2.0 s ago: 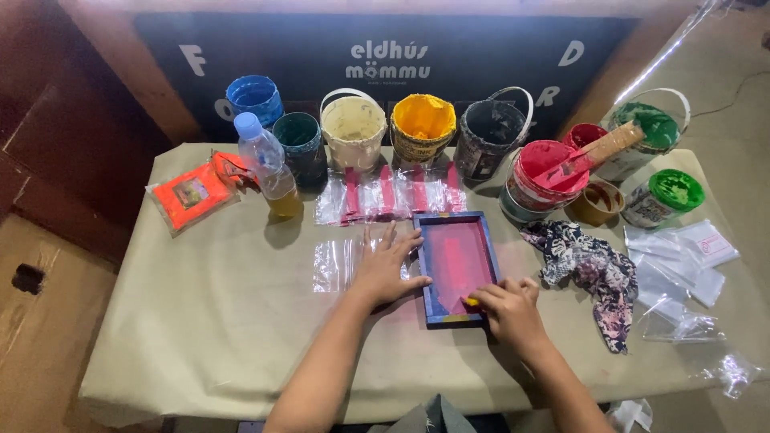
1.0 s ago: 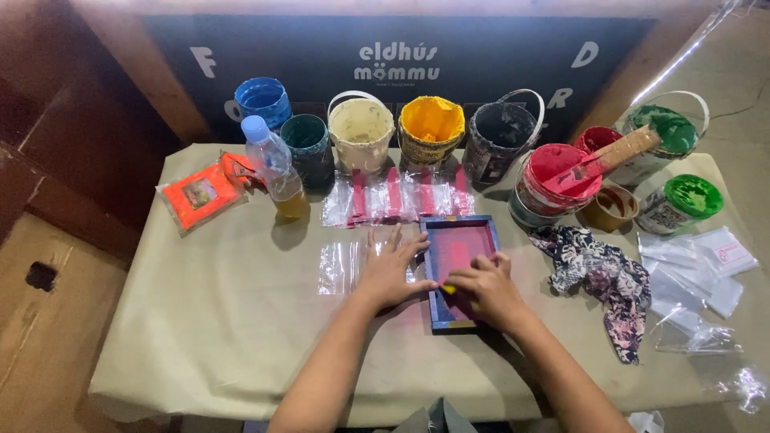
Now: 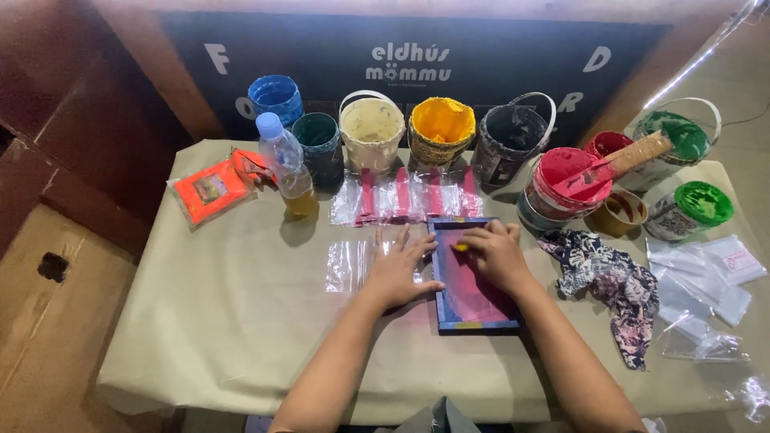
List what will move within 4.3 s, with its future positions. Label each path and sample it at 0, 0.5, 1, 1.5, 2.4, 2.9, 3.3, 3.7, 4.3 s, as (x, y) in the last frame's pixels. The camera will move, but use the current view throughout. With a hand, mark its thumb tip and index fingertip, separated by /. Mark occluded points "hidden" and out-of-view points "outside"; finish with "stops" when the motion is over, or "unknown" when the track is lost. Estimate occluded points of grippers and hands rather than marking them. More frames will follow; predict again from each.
small yellow squeegee: (464, 248) (477, 317) (478, 236) (476, 283) (484, 235) (495, 313) (496, 261) (489, 240) (496, 303)
right hand: (468, 251)/(459, 244) (484, 319)/(473, 309) (484, 241)/(474, 234) (487, 287)/(473, 278) (491, 237)/(482, 232) (503, 316)/(488, 308) (501, 263)/(495, 264) (496, 242)/(489, 239) (505, 319)/(497, 313)

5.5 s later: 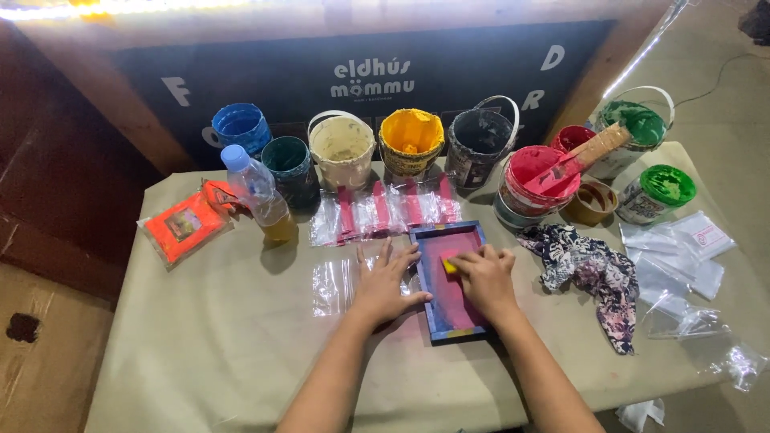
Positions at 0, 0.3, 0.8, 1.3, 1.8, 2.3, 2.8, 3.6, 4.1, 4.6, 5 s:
small yellow squeegee: (452, 267) (460, 307) (473, 250) (463, 262) (476, 311) (447, 242) (465, 316) (462, 259) (480, 308) (466, 239) (484, 304)
right hand: (460, 268)/(451, 264) (472, 311)/(458, 303) (478, 252)/(471, 249) (472, 269)/(460, 259) (485, 314)/(471, 305) (454, 245)/(444, 242) (472, 318)/(459, 313) (471, 257)/(458, 258) (485, 311)/(469, 304) (471, 239)/(465, 237) (496, 306)/(480, 299)

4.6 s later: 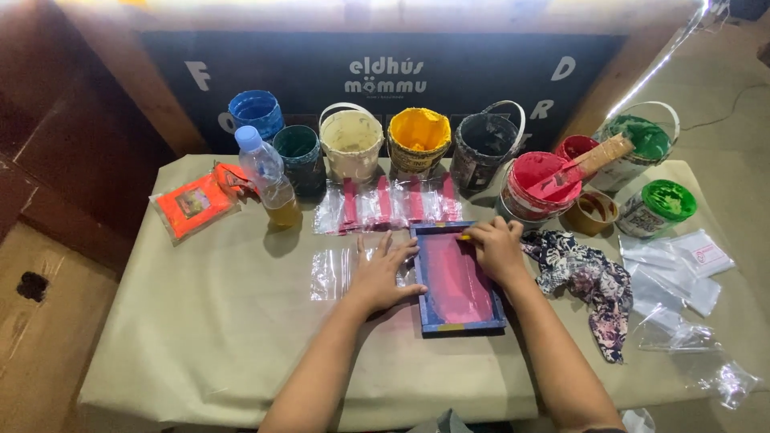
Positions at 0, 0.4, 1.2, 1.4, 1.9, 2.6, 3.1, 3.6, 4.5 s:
small yellow squeegee: (467, 238) (480, 303) (458, 259) (451, 256) (461, 313) (462, 251) (473, 309) (455, 238) (457, 263)
right hand: (472, 239)/(466, 237) (491, 306)/(475, 298) (464, 264)/(458, 258) (458, 257)/(448, 254) (472, 317)/(457, 307) (470, 255)/(461, 252) (482, 314)/(469, 307) (461, 240)/(452, 238) (459, 267)/(450, 265)

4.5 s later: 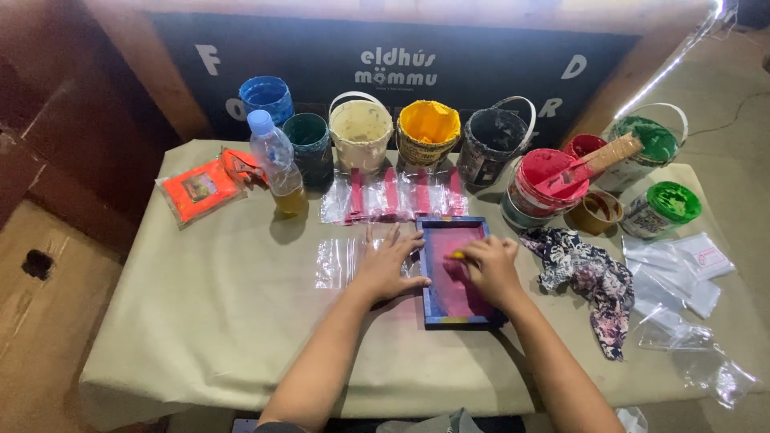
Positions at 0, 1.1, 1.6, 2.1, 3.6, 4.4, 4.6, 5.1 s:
small yellow squeegee: (460, 256) (460, 287) (460, 256) (471, 303) (455, 246) (474, 254) (469, 231) (470, 297)
right hand: (462, 260)/(453, 257) (469, 292)/(459, 290) (470, 258)/(456, 257) (480, 307)/(467, 303) (464, 249)/(455, 243) (486, 256)/(476, 251) (477, 234)/(468, 229) (479, 302)/(468, 290)

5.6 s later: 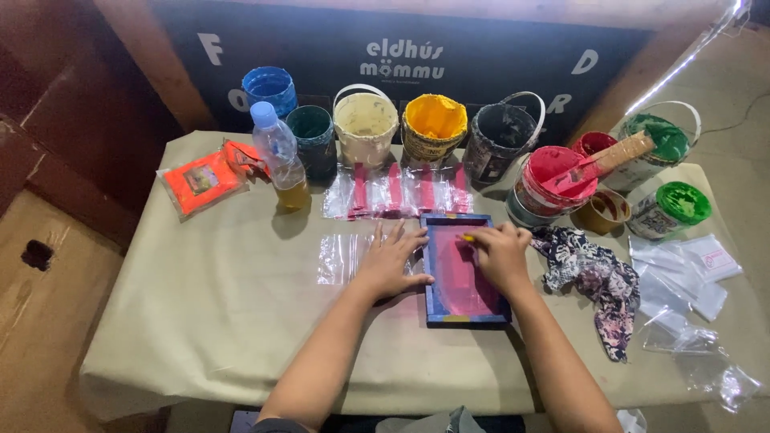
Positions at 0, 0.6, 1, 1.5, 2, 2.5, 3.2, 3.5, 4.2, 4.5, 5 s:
small yellow squeegee: (470, 239) (469, 292) (473, 263) (450, 253) (462, 302) (460, 228) (469, 312) (477, 259) (480, 281) (481, 308) (478, 232)
left hand: (435, 282)/(427, 241) (434, 281)/(428, 241) (434, 274)/(427, 245) (435, 270)/(426, 235) (433, 272)/(426, 258) (440, 313)/(428, 261) (443, 310)/(431, 257) (433, 278)/(426, 262) (433, 285)/(424, 262) stops
right hand: (479, 241)/(468, 237) (479, 296)/(465, 287) (475, 267)/(468, 265) (456, 256)/(446, 251) (467, 304)/(455, 297) (466, 231)/(459, 226) (475, 315)/(465, 304) (485, 264)/(476, 257) (491, 286)/(474, 276) (490, 309)/(478, 302) (486, 231)/(477, 230)

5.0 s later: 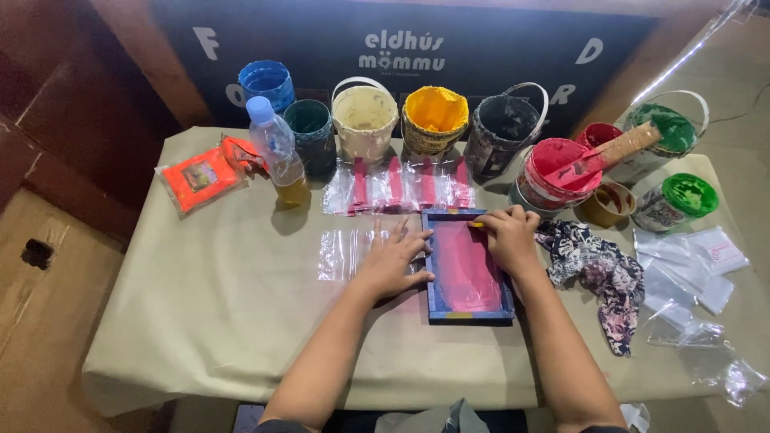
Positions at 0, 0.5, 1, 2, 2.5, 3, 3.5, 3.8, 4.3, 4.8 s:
small yellow squeegee: (479, 225) (487, 297) (482, 223) (488, 298) (466, 225) (472, 273) (477, 307) (485, 263) (482, 256) (490, 288)
left hand: (435, 279)/(426, 257) (434, 277)/(426, 256) (439, 287)/(429, 257) (439, 291)/(429, 256) (440, 292)/(432, 251) (440, 291)/(431, 255) (443, 290)/(432, 255) (441, 293)/(432, 253) (444, 290)/(436, 239) (442, 293)/(434, 248)
right hand: (487, 225)/(478, 223) (496, 302)/(483, 293) (489, 226)/(480, 222) (496, 302)/(485, 298) (472, 226)/(464, 225) (482, 277)/(467, 274) (484, 310)/(475, 304) (491, 267)/(482, 264) (491, 259)/(481, 256) (497, 292)/(487, 288)

